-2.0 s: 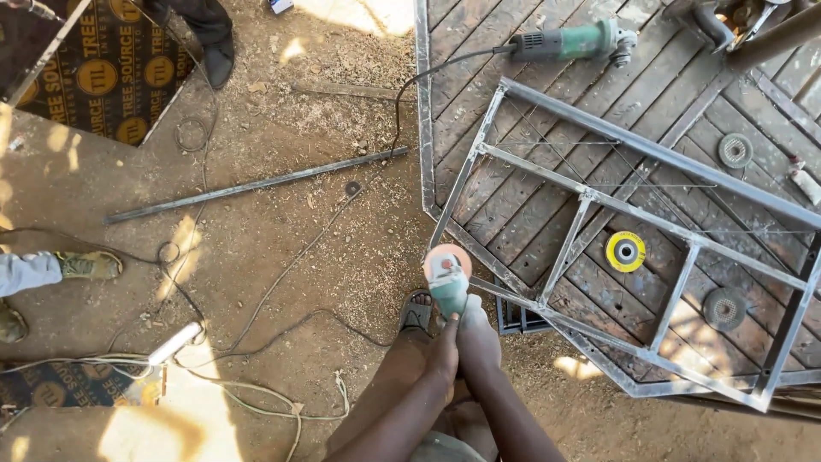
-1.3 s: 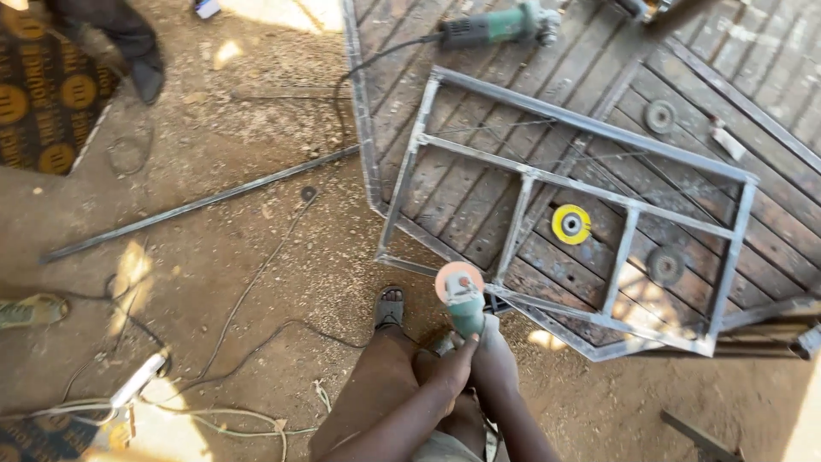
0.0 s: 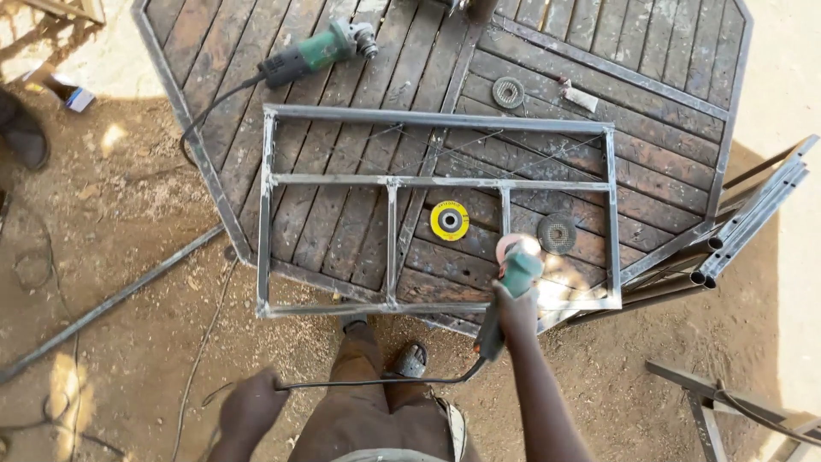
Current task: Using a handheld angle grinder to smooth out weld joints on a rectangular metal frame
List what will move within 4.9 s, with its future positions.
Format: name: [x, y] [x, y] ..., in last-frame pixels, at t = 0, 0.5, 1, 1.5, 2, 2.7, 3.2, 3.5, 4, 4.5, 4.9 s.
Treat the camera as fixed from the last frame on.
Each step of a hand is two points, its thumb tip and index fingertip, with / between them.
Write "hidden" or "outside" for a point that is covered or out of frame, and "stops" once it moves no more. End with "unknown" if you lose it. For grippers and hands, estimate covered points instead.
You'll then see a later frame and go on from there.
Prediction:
green angle grinder with orange disc: [513, 285] [455, 202] [406, 197] [398, 198] [392, 196] [364, 199] [266, 180] [255, 188] [261, 227] [266, 231] [266, 145]
rectangular welded metal frame: [439, 214] [435, 205] [430, 200] [428, 201] [421, 199] [420, 202] [420, 207] stops
left hand: [289, 381]/[278, 395] [273, 310]/[265, 317] [261, 310]/[252, 299] [242, 310]/[249, 294] [238, 311]/[247, 299] [238, 314]/[246, 294] [242, 320]/[248, 298] [247, 320]/[249, 296] [261, 354]/[263, 355] [289, 356]/[283, 362] [278, 349]/[272, 357]
right hand: [492, 285]/[513, 292] [435, 212]/[457, 208] [391, 220]/[414, 215] [384, 223]/[407, 220] [380, 222]/[401, 217] [350, 225]/[369, 219] [262, 214]/[280, 195] [259, 221]/[272, 197] [275, 259]/[276, 231] [283, 253]/[279, 231] [259, 167]/[275, 153]

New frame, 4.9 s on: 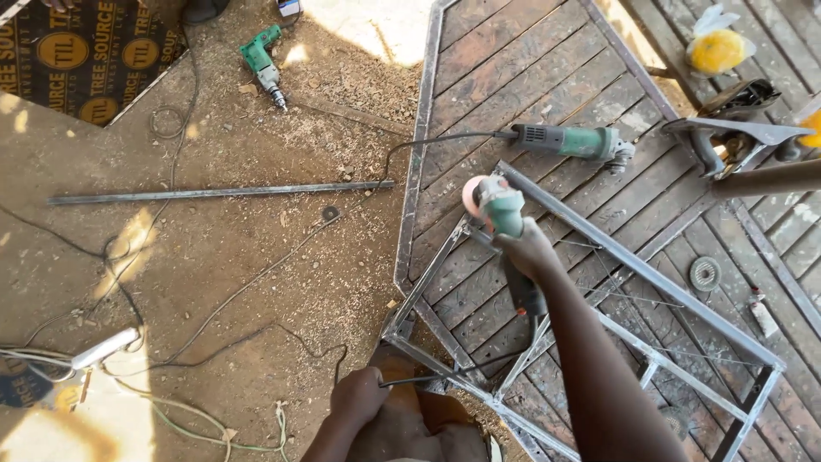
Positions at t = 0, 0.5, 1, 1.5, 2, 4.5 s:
green angle grinder with orange disc: [507, 225] [460, 272] [423, 368] [452, 393] outside outside
left hand: [388, 388]/[381, 394] [383, 393]/[373, 397] [375, 437]/[381, 428] [392, 451]/[394, 440] [455, 451]/[451, 429] [520, 454]/[506, 452]
right hand: [492, 243]/[505, 232] [463, 306]/[476, 281] [432, 407]/[444, 384] [458, 434]/[472, 404] outside outside

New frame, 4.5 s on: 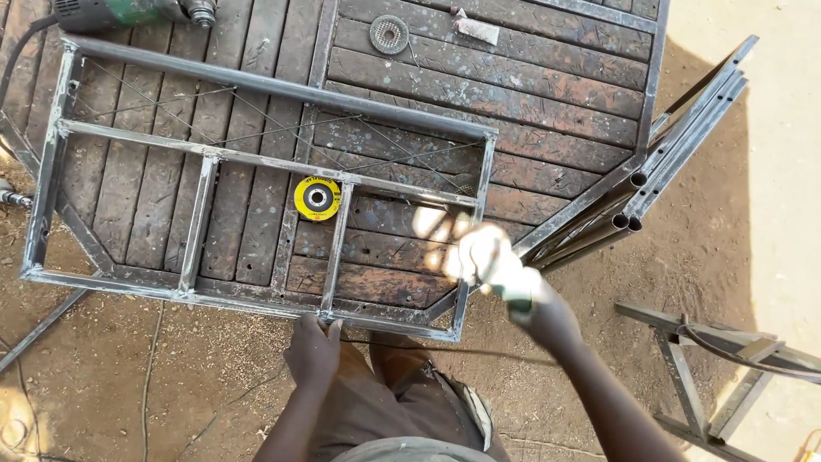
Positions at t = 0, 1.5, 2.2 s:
green angle grinder with orange disc: [511, 280] [485, 336] [328, 316]
rectangular welded metal frame: [263, 193] [271, 220] [271, 220]
left hand: [338, 321]/[323, 329] [467, 404]/[459, 376] [348, 380]/[331, 358]
right hand: [524, 303]/[521, 293] [488, 334]/[465, 331] [346, 343]/[340, 345]

